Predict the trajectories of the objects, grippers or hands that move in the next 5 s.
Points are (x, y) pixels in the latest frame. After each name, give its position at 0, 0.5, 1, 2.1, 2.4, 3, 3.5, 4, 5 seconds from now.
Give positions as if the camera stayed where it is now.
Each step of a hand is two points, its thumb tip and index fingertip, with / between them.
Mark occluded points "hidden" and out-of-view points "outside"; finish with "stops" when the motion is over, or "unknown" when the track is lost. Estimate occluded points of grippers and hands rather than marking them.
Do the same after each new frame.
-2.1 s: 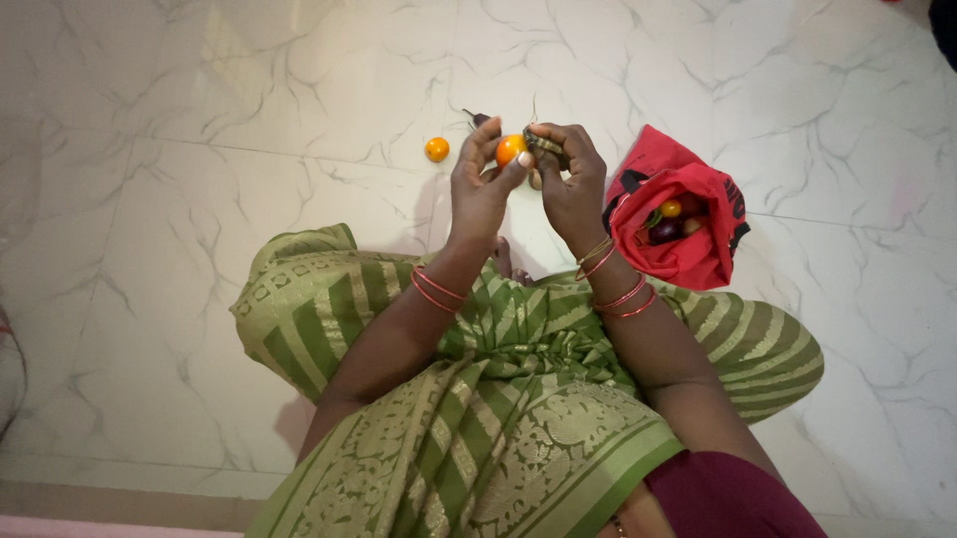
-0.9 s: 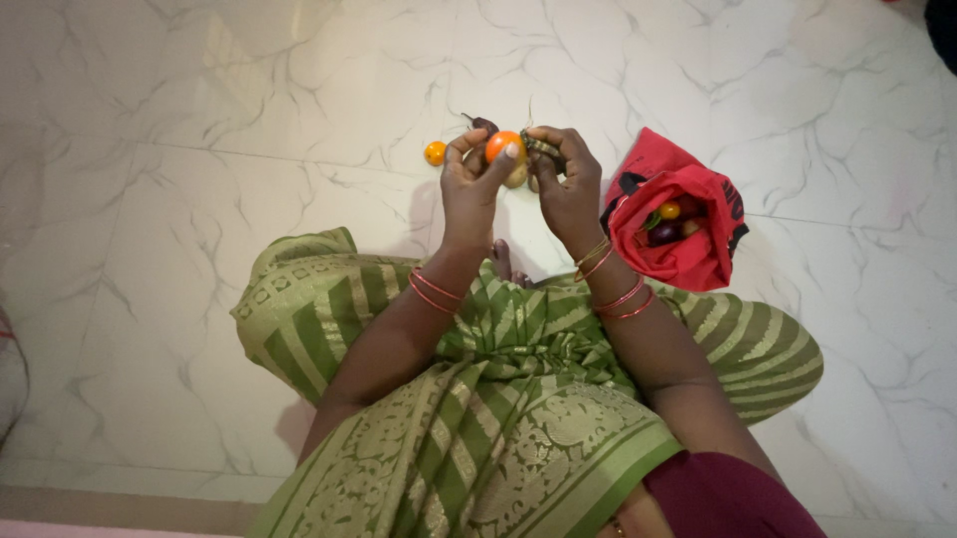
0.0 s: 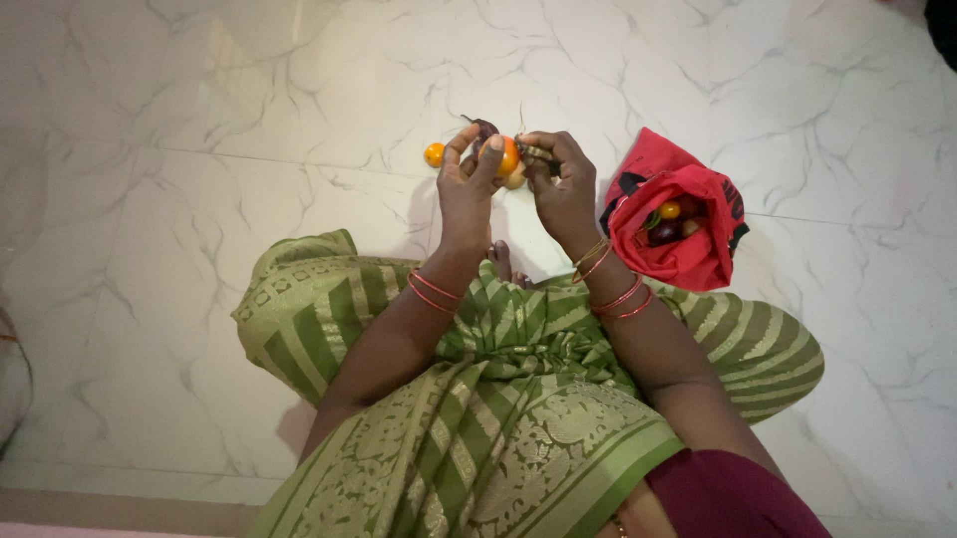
orange-red tomato: (501, 155) (501, 151) (518, 164) (502, 144) (505, 143) (475, 156) (461, 180) (442, 177) (442, 177)
small green checked cloth: (535, 154) (535, 153) (543, 148) (541, 156) (525, 149) (479, 154) (467, 178) (486, 177) hidden
left hand: (494, 143)/(479, 132) (493, 142)/(485, 135) (516, 152)/(511, 140) (494, 138)/(483, 136) (487, 140)/(474, 138) (447, 155)/(438, 134) (433, 145)/(425, 131) (434, 144)/(427, 129) (493, 154)/(490, 138)
right hand: (528, 160)/(524, 142) (524, 157)/(523, 142) (542, 153)/(532, 136) (532, 154)/(526, 138) (523, 156)/(511, 128) (459, 173)/(463, 150) (462, 185)/(462, 173) (481, 186)/(481, 175) (638, 191)/(652, 184)

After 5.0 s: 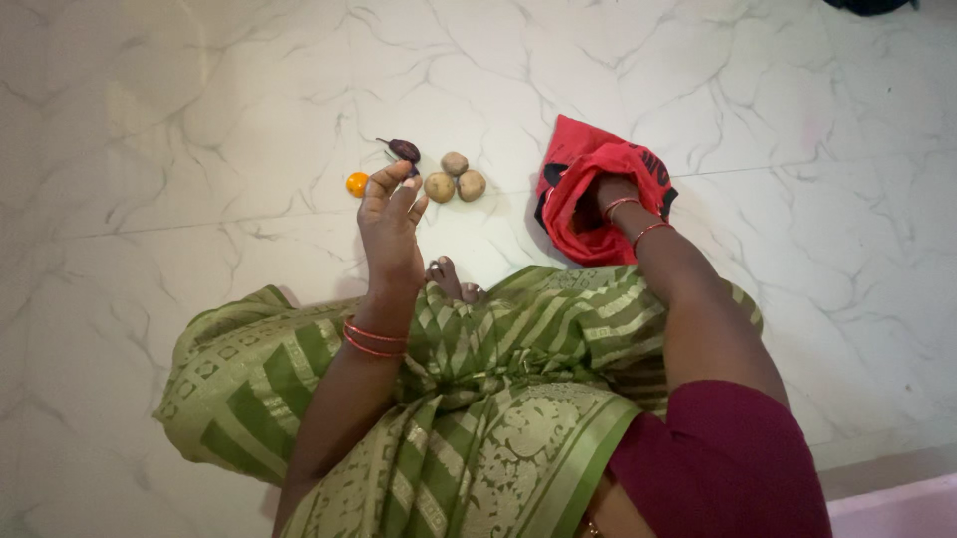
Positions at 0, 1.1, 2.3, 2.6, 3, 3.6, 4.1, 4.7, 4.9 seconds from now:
yellow tomato: hidden (487, 194) (433, 199) (434, 195) (414, 181) (432, 183) (431, 188) (418, 187) (413, 184)
small green checked cloth: hidden (513, 185) (462, 185) (461, 180) (451, 195) (470, 186) (471, 187) (458, 189) (458, 192)
left hand: (410, 185)/(404, 169) (448, 185)/(439, 176) (422, 183)/(433, 173) (436, 185)/(439, 163) (418, 179)/(402, 161) (437, 180)/(426, 166) (432, 174)/(431, 167) (415, 173)/(413, 167) (420, 175)/(406, 166)
right hand: (575, 181)/(587, 171) (495, 216)/(500, 182) (452, 196)/(445, 165) (453, 195)/(444, 176) (444, 204)/(433, 187) (456, 189)/(454, 168) (458, 189)/(456, 174) (458, 195)/(447, 176) (457, 196)/(445, 180)

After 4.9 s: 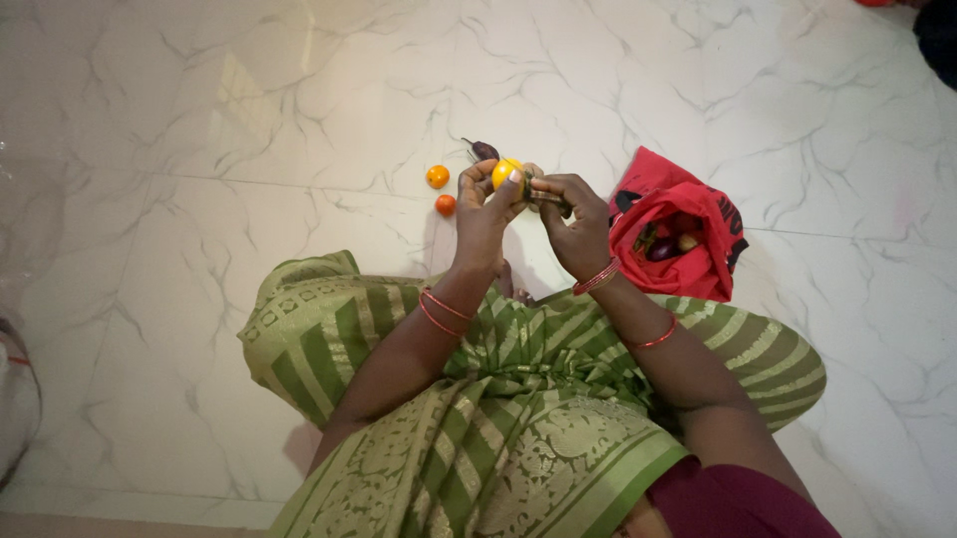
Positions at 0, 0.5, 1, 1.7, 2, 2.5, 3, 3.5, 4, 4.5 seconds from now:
yellow tomato: (507, 179) (526, 191) (506, 176) (526, 188) (508, 182) (511, 178) (530, 198) (510, 182) (523, 190) (517, 188)
small green checked cloth: (544, 196) (561, 185) (542, 198) (562, 183) (548, 195) (546, 193) (557, 184) (546, 194) (560, 187) (556, 193)
left hand: (511, 174)/(497, 163) (528, 180)/(532, 170) (506, 166)/(497, 166) (519, 171)/(528, 170) (504, 164)/(494, 162) (509, 167)/(506, 156) (531, 189)/(529, 166) (508, 174)/(495, 168) (520, 180)/(525, 173) (510, 176)/(507, 166)
right hand: (542, 199)/(535, 182) (554, 186)/(555, 169) (534, 203)/(532, 185) (554, 185)/(556, 170) (541, 197)/(541, 182) (544, 199)/(539, 184) (553, 189)/(551, 173) (538, 197)/(538, 181) (552, 190)/(553, 173) (546, 195)/(546, 178)

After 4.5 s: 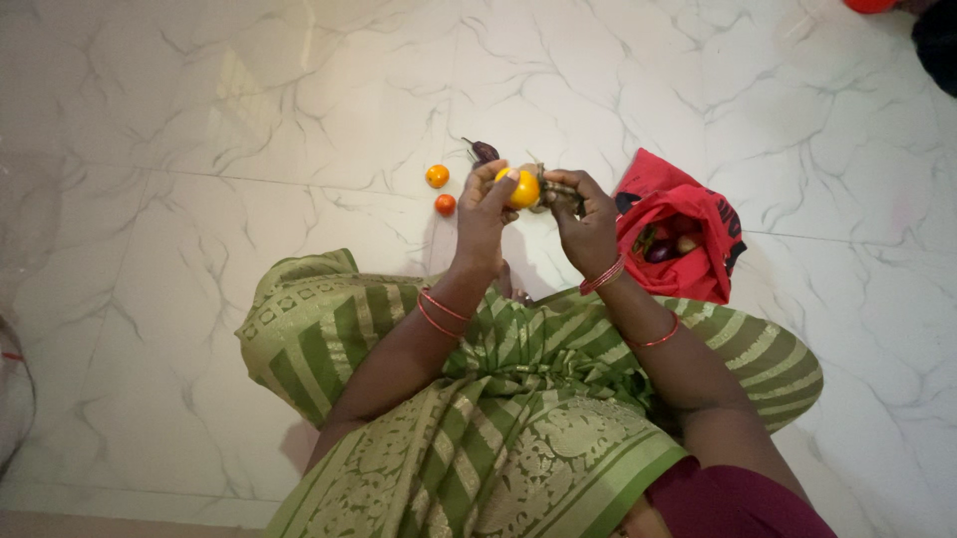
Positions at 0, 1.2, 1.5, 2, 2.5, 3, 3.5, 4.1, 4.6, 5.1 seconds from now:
yellow tomato: (517, 187) (514, 181) (511, 184) (528, 196) (524, 191) (509, 182) (531, 202) (512, 185) (527, 197) (510, 185)
left hand: (510, 175)/(507, 164) (499, 173)/(498, 162) (509, 177)/(501, 166) (532, 193)/(523, 177) (511, 184)/(519, 170) (513, 184)/(504, 161) (532, 205)/(534, 174) (513, 184)/(494, 174) (528, 189)/(526, 165) (517, 183)/(498, 169)

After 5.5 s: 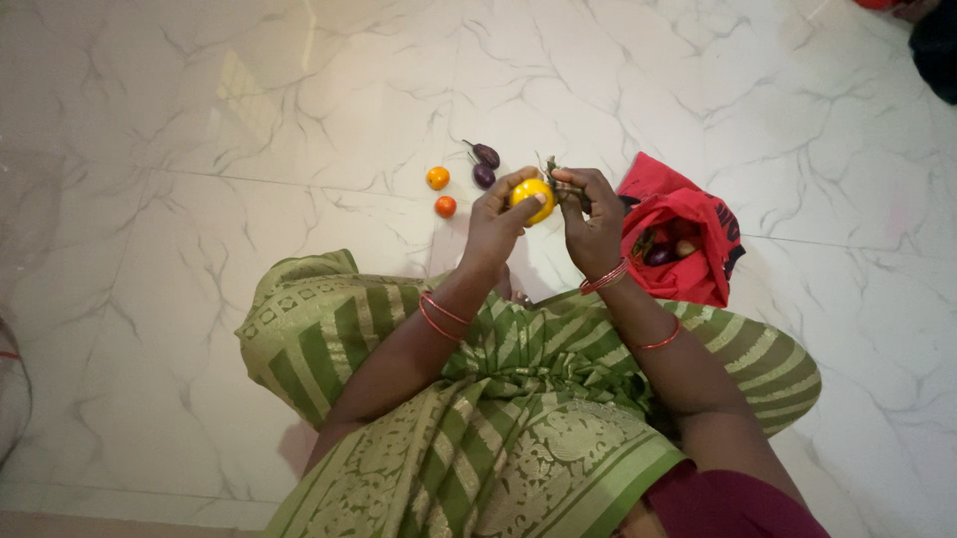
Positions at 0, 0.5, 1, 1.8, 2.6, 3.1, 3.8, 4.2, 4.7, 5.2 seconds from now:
yellow tomato: (531, 200) (513, 187) (524, 187) (531, 196) (526, 187) (531, 192) (522, 185) (537, 197) (513, 180) (542, 202)
left hand: (539, 198)/(535, 173) (520, 184)/(497, 166) (532, 186)/(515, 172) (539, 195)/(518, 172) (530, 184)/(519, 168) (537, 193)/(524, 170) (527, 184)/(514, 171) (544, 198)/(532, 178) (513, 186)/(503, 160) (543, 202)/(534, 181)
right hand: (563, 192)/(559, 174) (550, 198)/(544, 181) (557, 190)/(554, 176) (558, 189)/(555, 175) (559, 194)/(554, 177) (565, 190)/(574, 165) (554, 196)/(553, 181) (566, 190)/(566, 174) (542, 203)/(540, 187) (569, 184)/(571, 172)

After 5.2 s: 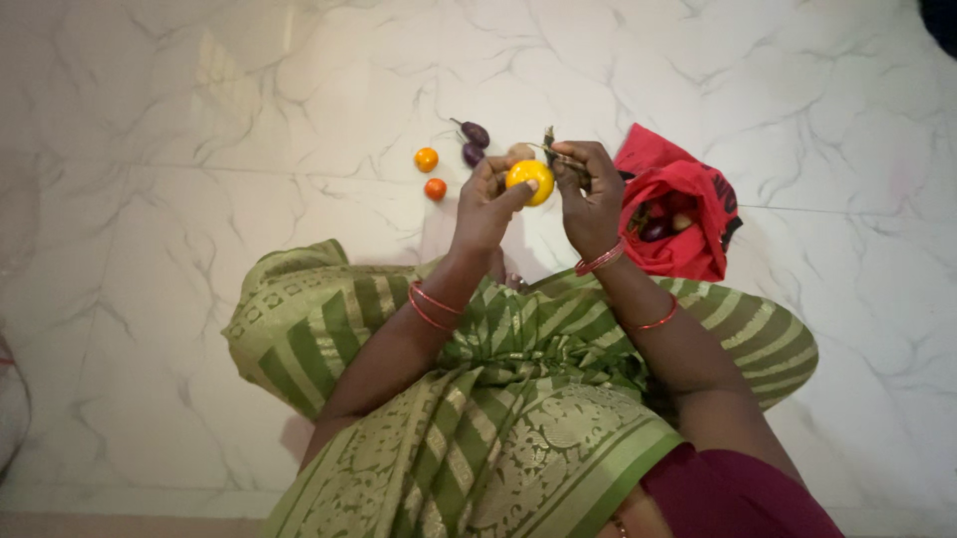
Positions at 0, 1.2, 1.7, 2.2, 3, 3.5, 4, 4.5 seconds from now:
yellow tomato: (529, 182) (525, 178) (490, 158) (516, 170) (519, 180) (499, 166) (496, 159) (520, 186)
small green checked cloth: (565, 161) (559, 157) (526, 178) (553, 161) (537, 153) (530, 157) (534, 164) (546, 161)
left hand: (530, 183)/(520, 161) (527, 175)/(516, 157) (480, 153)/(478, 144) (513, 169)/(503, 153) (524, 178)/(513, 156) (501, 162)/(490, 147) (497, 159)/(478, 148) (529, 185)/(516, 154)
right hand: (556, 163)/(557, 150) (554, 160)/(553, 147) (524, 186)/(519, 171) (549, 166)/(547, 148) (550, 167)/(538, 148) (530, 178)/(527, 157) (529, 180)/(528, 159) (545, 171)/(544, 145)

